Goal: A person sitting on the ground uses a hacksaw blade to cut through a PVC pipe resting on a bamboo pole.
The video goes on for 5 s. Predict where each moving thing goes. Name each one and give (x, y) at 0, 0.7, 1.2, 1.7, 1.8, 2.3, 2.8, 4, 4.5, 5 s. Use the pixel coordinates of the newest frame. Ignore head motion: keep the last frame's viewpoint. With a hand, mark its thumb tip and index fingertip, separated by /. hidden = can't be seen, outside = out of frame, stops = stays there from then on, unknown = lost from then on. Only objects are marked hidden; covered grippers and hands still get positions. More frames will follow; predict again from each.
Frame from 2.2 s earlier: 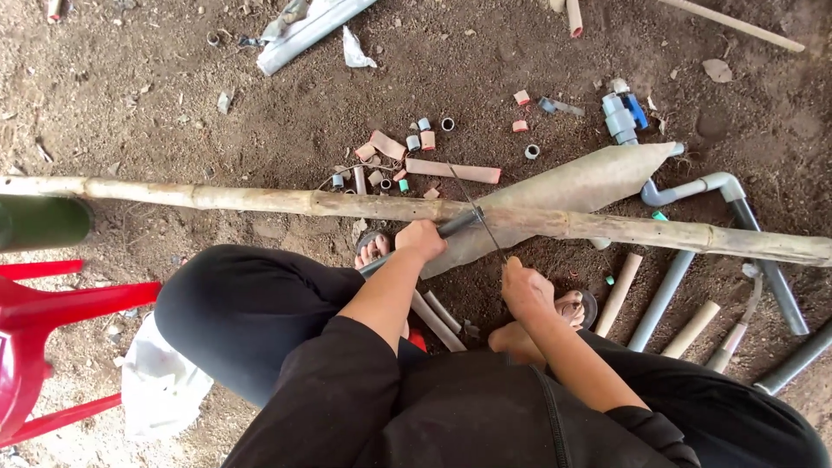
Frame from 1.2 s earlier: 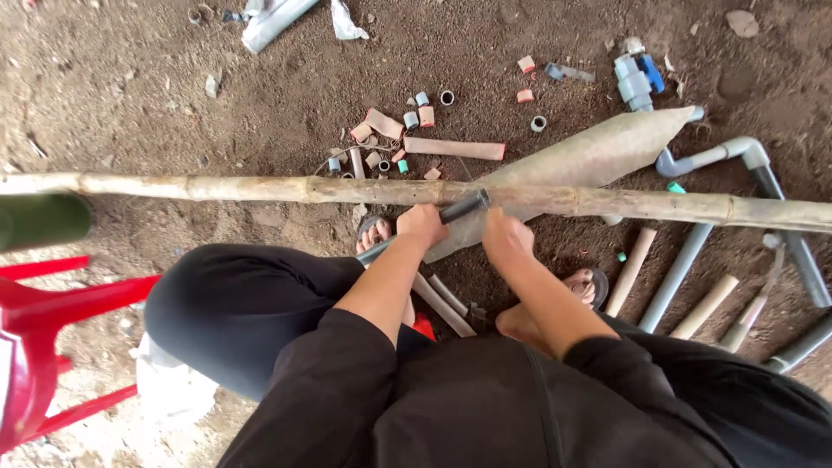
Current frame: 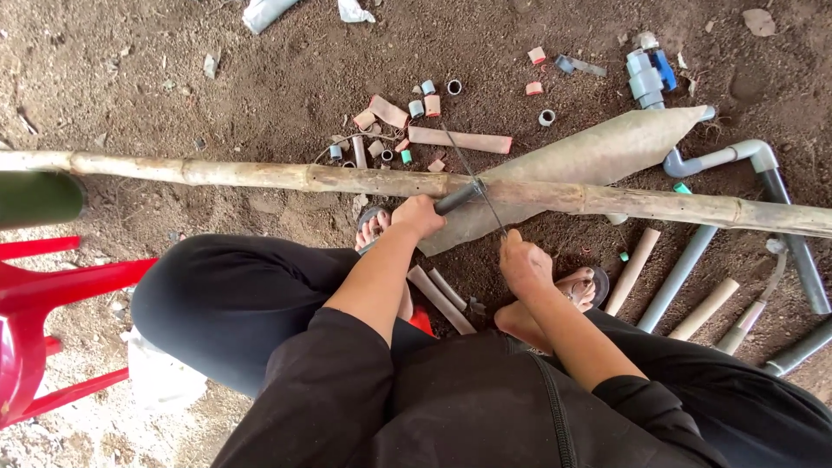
hacksaw blade: (473, 178) (489, 202) (518, 143) (482, 174) (482, 175) (484, 178) (491, 192) (469, 163) (465, 145) (483, 182)
right hand: (504, 240)/(513, 250) (504, 246)/(512, 253) (521, 212)/(526, 226) (507, 238)/(517, 248) (506, 238)/(517, 249) (507, 240)/(517, 251) (519, 246)/(523, 255) (498, 222)/(502, 223) (491, 205)/(497, 208) (509, 240)/(519, 247)

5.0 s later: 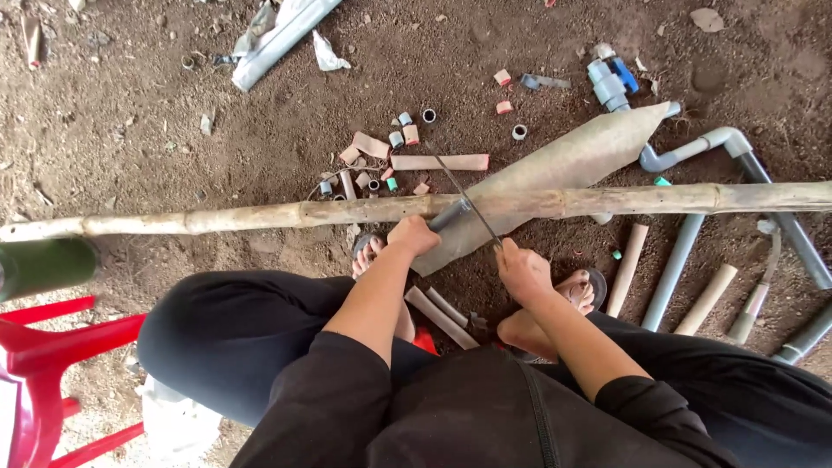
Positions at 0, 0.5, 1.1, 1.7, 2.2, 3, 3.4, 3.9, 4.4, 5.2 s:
hacksaw blade: (467, 199) (461, 198) (448, 180) (475, 216) (470, 217) (461, 194) (463, 199) (464, 200) (464, 198) (489, 161)
right hand: (499, 251)/(510, 258) (500, 251)/(509, 259) (485, 237)/(492, 242) (500, 259)/(506, 260) (511, 260)/(511, 276) (494, 256)/(505, 265) (495, 259)/(504, 268) (500, 249)/(501, 259) (493, 250)/(493, 250) (503, 234)/(512, 243)

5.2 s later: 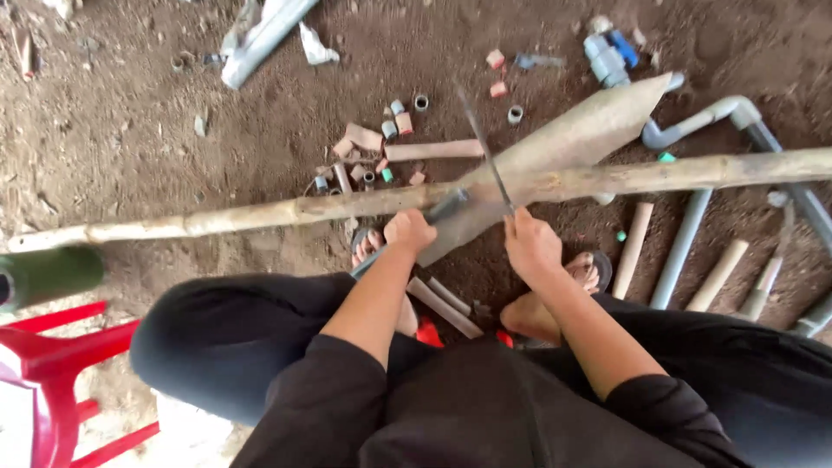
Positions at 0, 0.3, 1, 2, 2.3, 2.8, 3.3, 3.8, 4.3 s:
hacksaw blade: (485, 147) (467, 182) (463, 195) (469, 205) (471, 208) (465, 204) (461, 208) (463, 166) (468, 207)
right hand: (503, 221)/(514, 230) (502, 239)/(512, 251) (500, 248)/(509, 256) (501, 252)/(506, 256) (504, 258)/(506, 260) (504, 265)/(508, 265) (502, 264)/(504, 265) (505, 235)/(509, 237) (498, 251)/(508, 255)

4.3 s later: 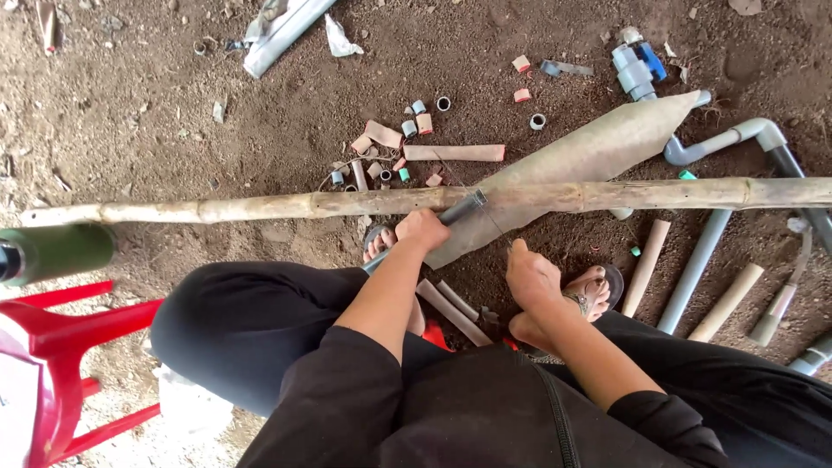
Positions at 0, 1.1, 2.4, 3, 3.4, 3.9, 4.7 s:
hacksaw blade: (484, 208) (478, 202) (475, 199) (491, 214) (483, 209) (494, 222) (493, 143)
right hand: (510, 254)/(520, 260) (510, 255)/(512, 255) (506, 254)/(509, 254) (520, 271)/(526, 273) (523, 271)/(527, 273) (532, 283)/(532, 282) (513, 211)/(516, 217)

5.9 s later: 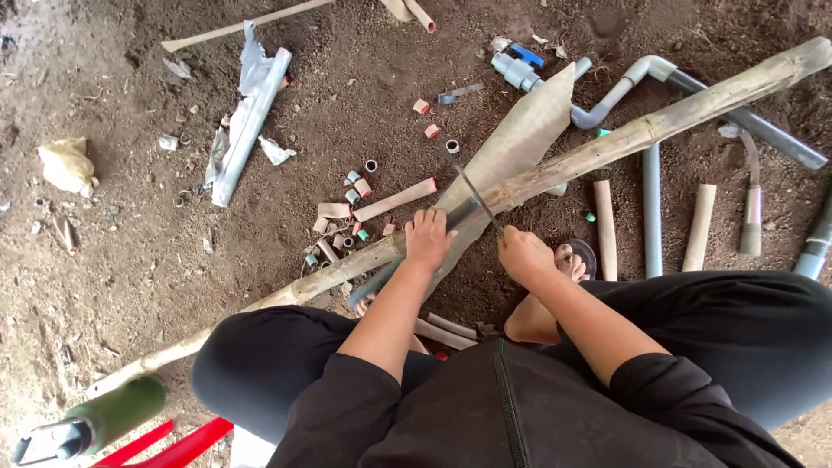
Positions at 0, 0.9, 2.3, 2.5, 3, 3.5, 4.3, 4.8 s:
dark grey PVC pipe: (415, 252) (413, 241) (412, 238) (414, 236) (413, 235) (408, 237) (409, 252) (404, 258)
hacksaw blade: (478, 199) (490, 196) (491, 200) (494, 197) (496, 185) (489, 195) (491, 211) (480, 218)
left hand: (456, 233)/(440, 217) (447, 221)/(443, 202) (464, 219)/(457, 202) (466, 217)/(459, 198) (462, 215)/(460, 200) (461, 214)/(455, 206) (461, 229)/(456, 218) (456, 232)/(448, 216)
right hand: (501, 240)/(510, 246) (519, 251)/(531, 256) (525, 266)/(530, 263) (532, 273)/(540, 270) (516, 246)/(529, 250) (518, 251)/(529, 255) (522, 276)/(532, 277) (515, 278)/(524, 280)

